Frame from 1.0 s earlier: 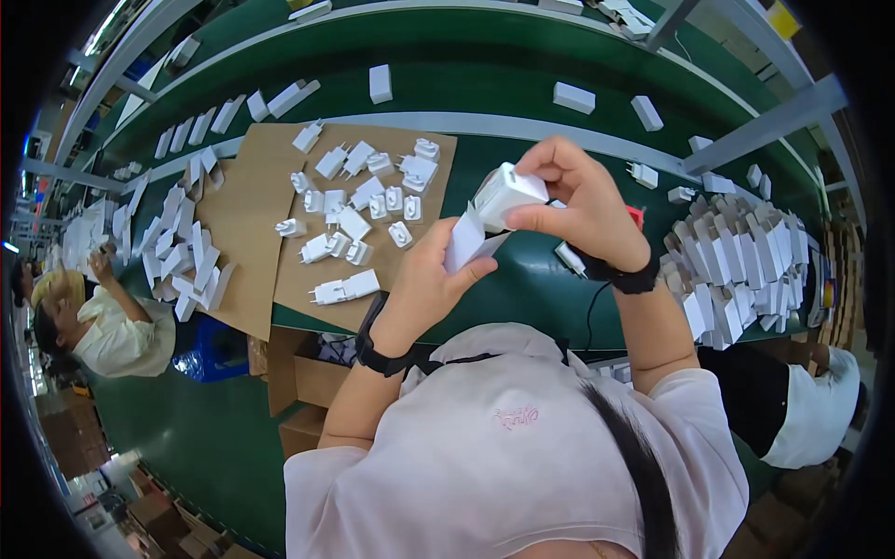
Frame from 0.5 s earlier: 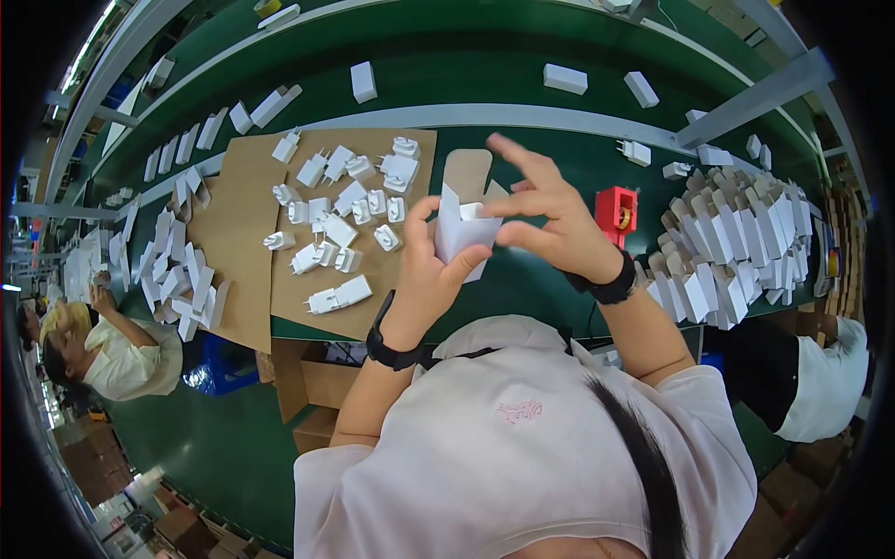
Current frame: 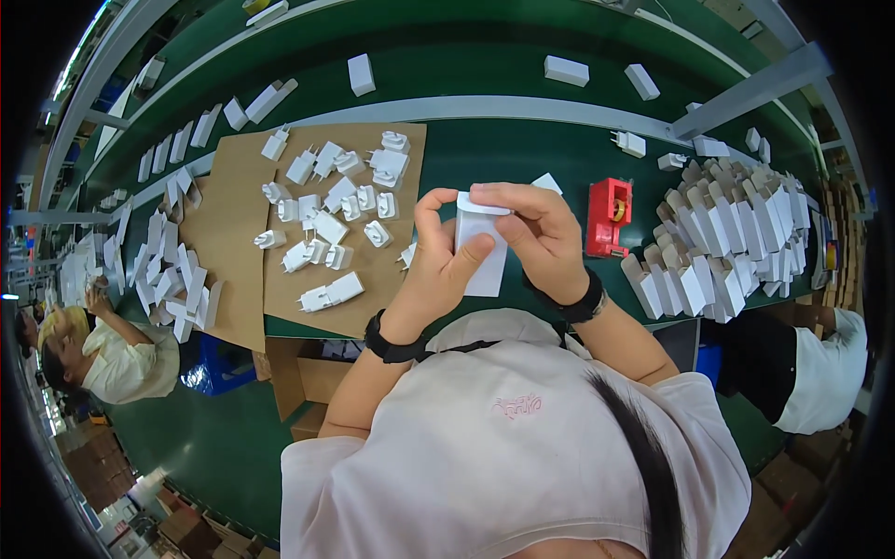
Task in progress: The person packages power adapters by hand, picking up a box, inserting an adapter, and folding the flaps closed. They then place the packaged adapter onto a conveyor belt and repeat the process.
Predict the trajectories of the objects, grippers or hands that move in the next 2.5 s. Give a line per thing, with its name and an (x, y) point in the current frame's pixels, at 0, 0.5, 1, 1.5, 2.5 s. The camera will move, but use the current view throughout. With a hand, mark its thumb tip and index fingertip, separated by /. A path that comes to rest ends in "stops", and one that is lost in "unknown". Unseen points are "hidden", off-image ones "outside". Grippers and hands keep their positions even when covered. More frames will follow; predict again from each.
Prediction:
small white cardboard box: (481, 245) (481, 260) (471, 235) (524, 103) hidden
white power adapter: (558, 238) (558, 238) (558, 238) (558, 238) (530, 224)
left hand: (489, 237)/(455, 192) (500, 274)/(454, 215) (490, 241)/(445, 193) (442, 249)/(420, 225) (527, 247)/(518, 212)
right hand: (509, 217)/(499, 194) (507, 221)/(488, 205) (488, 218)/(472, 195) (518, 117)/(519, 85) (630, 193)/(613, 153)

